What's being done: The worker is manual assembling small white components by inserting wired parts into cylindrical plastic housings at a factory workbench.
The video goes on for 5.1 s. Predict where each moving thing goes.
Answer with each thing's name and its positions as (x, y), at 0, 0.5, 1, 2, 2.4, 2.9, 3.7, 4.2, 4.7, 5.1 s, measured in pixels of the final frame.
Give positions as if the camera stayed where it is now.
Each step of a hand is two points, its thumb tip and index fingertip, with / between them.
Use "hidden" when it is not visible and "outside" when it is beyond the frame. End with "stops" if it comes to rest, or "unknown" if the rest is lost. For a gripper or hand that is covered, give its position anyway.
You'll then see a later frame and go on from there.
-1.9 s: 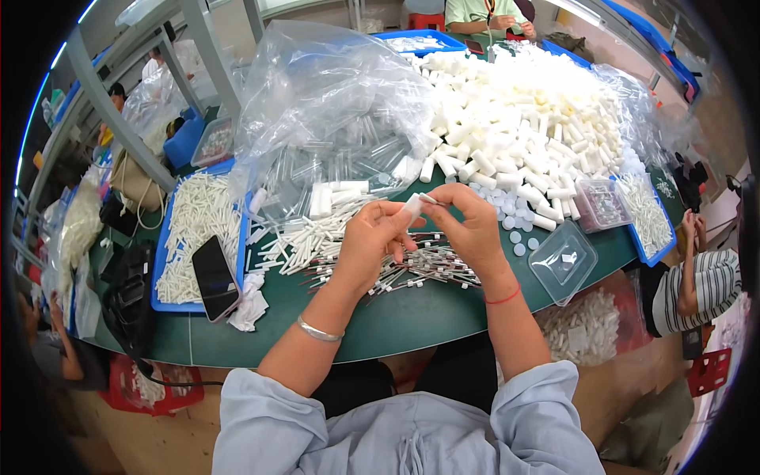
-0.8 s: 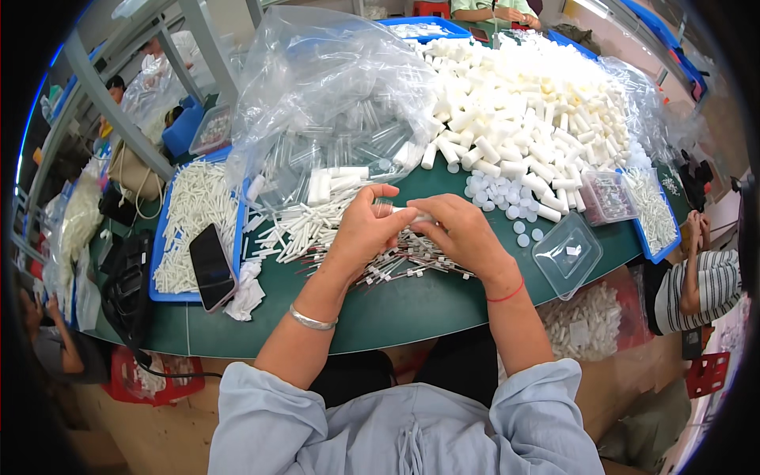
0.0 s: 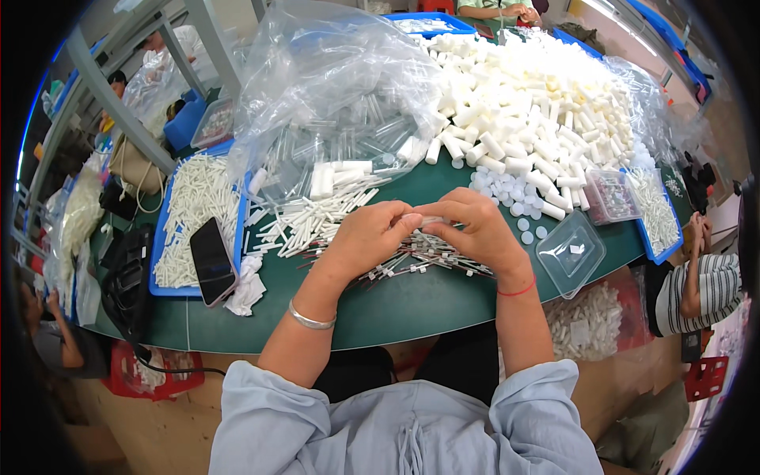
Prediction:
white foam cylinder: (431, 221) (455, 281) (477, 344) (472, 346) (470, 341) (468, 341) (472, 330) (472, 338) (466, 344) (472, 356)
left hand: (422, 217)/(413, 220) (435, 223)/(438, 239) (466, 321)/(493, 325) (455, 336)/(477, 331) (455, 329)/(475, 328) (459, 332)/(477, 326) (459, 331)/(477, 325) (465, 331)/(478, 323) (459, 327)/(478, 331) (470, 342)/(484, 351)
right hand: (432, 226)/(425, 209) (432, 248)/(424, 211) (476, 352)/(480, 327) (461, 343)/(472, 341) (461, 337)/(472, 337) (461, 339)/(471, 336) (481, 332)/(472, 345) (485, 330)/(470, 341) (479, 363)/(494, 335) (465, 373)/(485, 334)

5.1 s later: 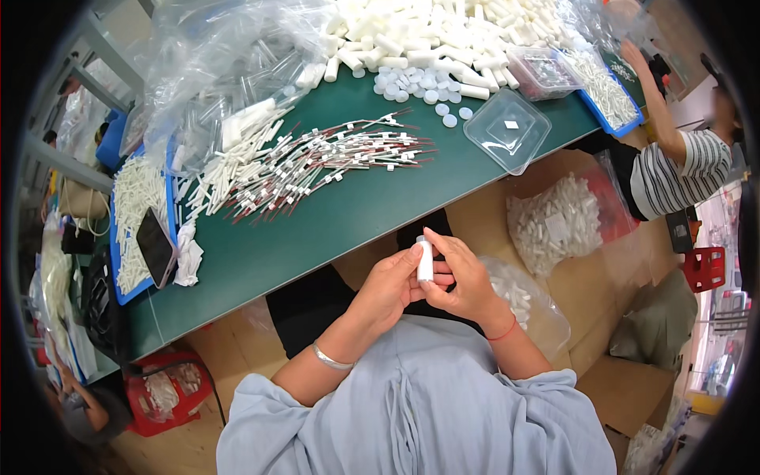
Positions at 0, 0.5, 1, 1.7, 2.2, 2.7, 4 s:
white foam cylinder: (425, 260) (438, 257) (423, 267) (431, 271) (475, 282) hidden hidden
left hand: (416, 244)/(440, 253) (420, 258)/(433, 259) (430, 283)/(425, 260) (427, 289)/(433, 251) (458, 296)/(464, 260) (344, 206)/(344, 187) (288, 125)/(285, 117)
right hand: (425, 281)/(429, 230) (438, 273)/(438, 232) (429, 296)/(439, 247) (423, 298)/(438, 246) (468, 310)/(483, 262) (503, 252)/(508, 221) (372, 120)/(374, 121)

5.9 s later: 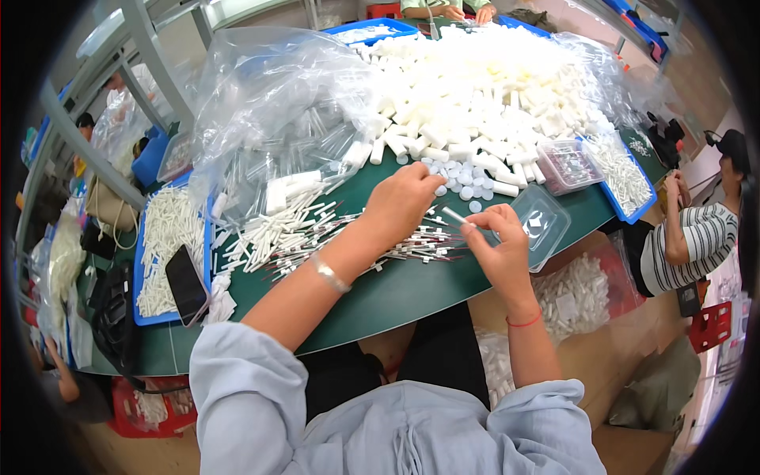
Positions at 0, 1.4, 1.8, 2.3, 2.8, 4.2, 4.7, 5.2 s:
white foam cylinder: hidden hidden hidden hidden hidden (410, 172) (406, 247) (401, 249)
white sleeved wired part: (456, 217) (468, 254) (473, 245) (467, 256) (460, 249) (480, 202) (420, 243) hidden
round translucent cap: hidden (416, 236) (421, 240) (427, 245) (428, 249) (463, 211) hidden hidden
left hand: (433, 200)/(439, 184) (410, 229)/(427, 229) (416, 233)/(431, 233) (421, 243)/(431, 237) (423, 245)/(431, 241) (404, 180)/(405, 169) (407, 244)/(420, 230) (404, 245)/(403, 220)
right hand: (465, 230)/(469, 225) (445, 253)/(441, 240) (451, 244)/(447, 233) (443, 256)/(443, 242) (440, 252)/(441, 244) (464, 206)/(457, 201) (422, 249)/(421, 240) (413, 259)/(402, 240)

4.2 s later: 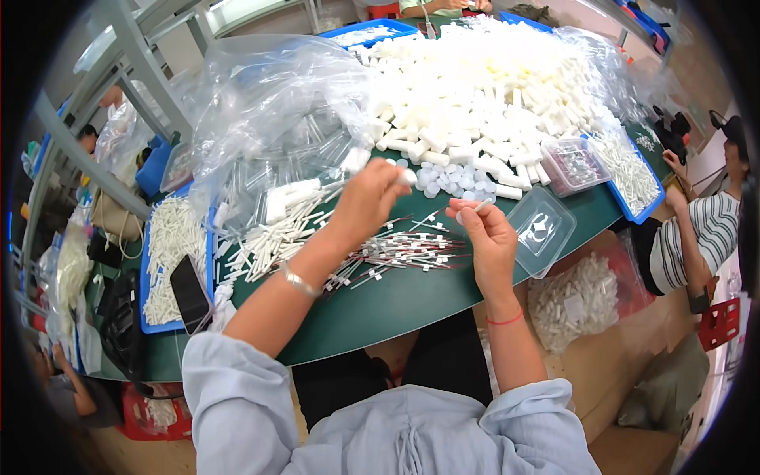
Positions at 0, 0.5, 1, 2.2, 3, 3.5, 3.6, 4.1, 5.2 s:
white foam cylinder: (406, 178) (403, 257) (398, 258) (422, 259) (410, 301) (447, 357) (448, 353) (441, 340) (433, 327)
white sleeved wired part: (479, 208) (416, 252) hidden hidden hidden hidden hidden hidden hidden
left hand: (400, 186)/(401, 175) (403, 254)/(417, 239) (400, 255)/(399, 228) (397, 267)/(403, 248) (409, 295)/(413, 306) (427, 344)/(458, 342) (426, 345)/(454, 337) (417, 332)/(445, 321) (425, 327)/(446, 319)
right hand: (462, 212)/(455, 207) (419, 259)/(417, 250) (410, 269)/(397, 250) (426, 272)/(423, 250) (415, 326)/(430, 265) (440, 362)/(439, 357) (439, 356)/(440, 351) (430, 342)/(438, 338) (442, 327)/(434, 348)

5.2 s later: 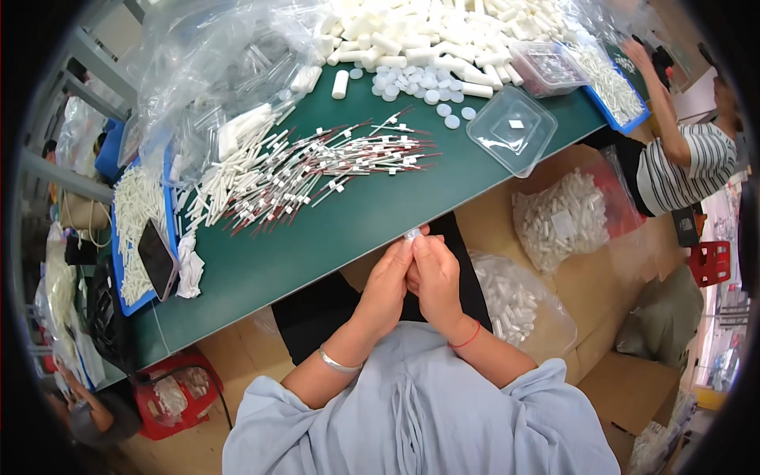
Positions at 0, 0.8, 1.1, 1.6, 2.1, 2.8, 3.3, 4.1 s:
white foam cylinder: (413, 240) (466, 311) hidden hidden hidden hidden hidden hidden
white sleeved wired part: hidden hidden hidden hidden (305, 146) (316, 151) (349, 185) (473, 133)
left hand: (404, 240)/(427, 232) (459, 304)/(473, 317) (392, 261)/(390, 239) (345, 179)/(301, 147) (280, 166)/(280, 160) (298, 171)/(304, 160) (338, 200)/(338, 188) (362, 78)/(361, 71)
right hand: (423, 238)/(417, 263) (462, 329)/(473, 285) (514, 332)/(530, 300) (412, 183)/(410, 138) (317, 133)/(318, 134) (333, 150)/(328, 141) (358, 194)/(338, 171) (458, 136)/(454, 130)

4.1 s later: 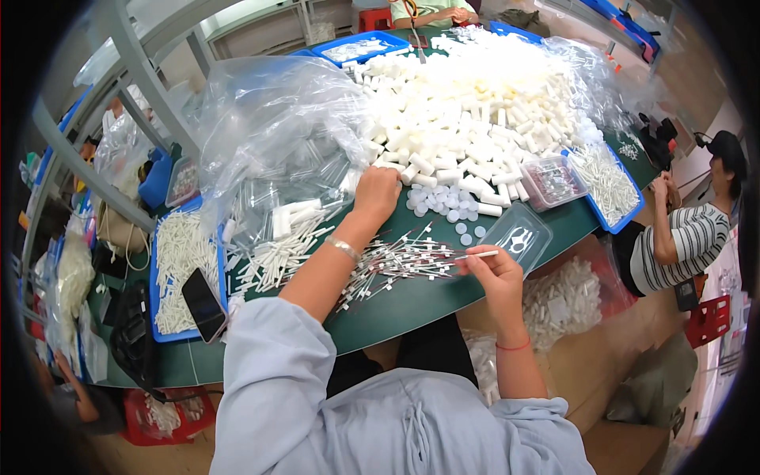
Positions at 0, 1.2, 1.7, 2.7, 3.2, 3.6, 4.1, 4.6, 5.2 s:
white foam cylinder: (378, 197) (378, 197) (378, 197) (415, 275) (398, 302) (398, 303) (406, 290) (425, 270) hidden
white sleeved wired part: (480, 255) (450, 289) (449, 281) (428, 265) (416, 294) hidden hidden hidden hidden
left hand: (397, 185)/(396, 178) (406, 286)/(414, 273) (422, 287)/(423, 273) (408, 275)/(420, 269) (405, 294)/(417, 289) (404, 301)/(400, 277) (312, 199)/(310, 183) (401, 275)/(410, 258) (415, 323)/(410, 322)
right hand: (468, 258)/(466, 252) (436, 296)/(437, 284) (435, 285)/(431, 279) (432, 274)/(432, 261) (424, 299)/(422, 289) (417, 312)/(403, 290) (415, 297)/(416, 280) (434, 280)/(432, 259) (414, 334)/(409, 310)

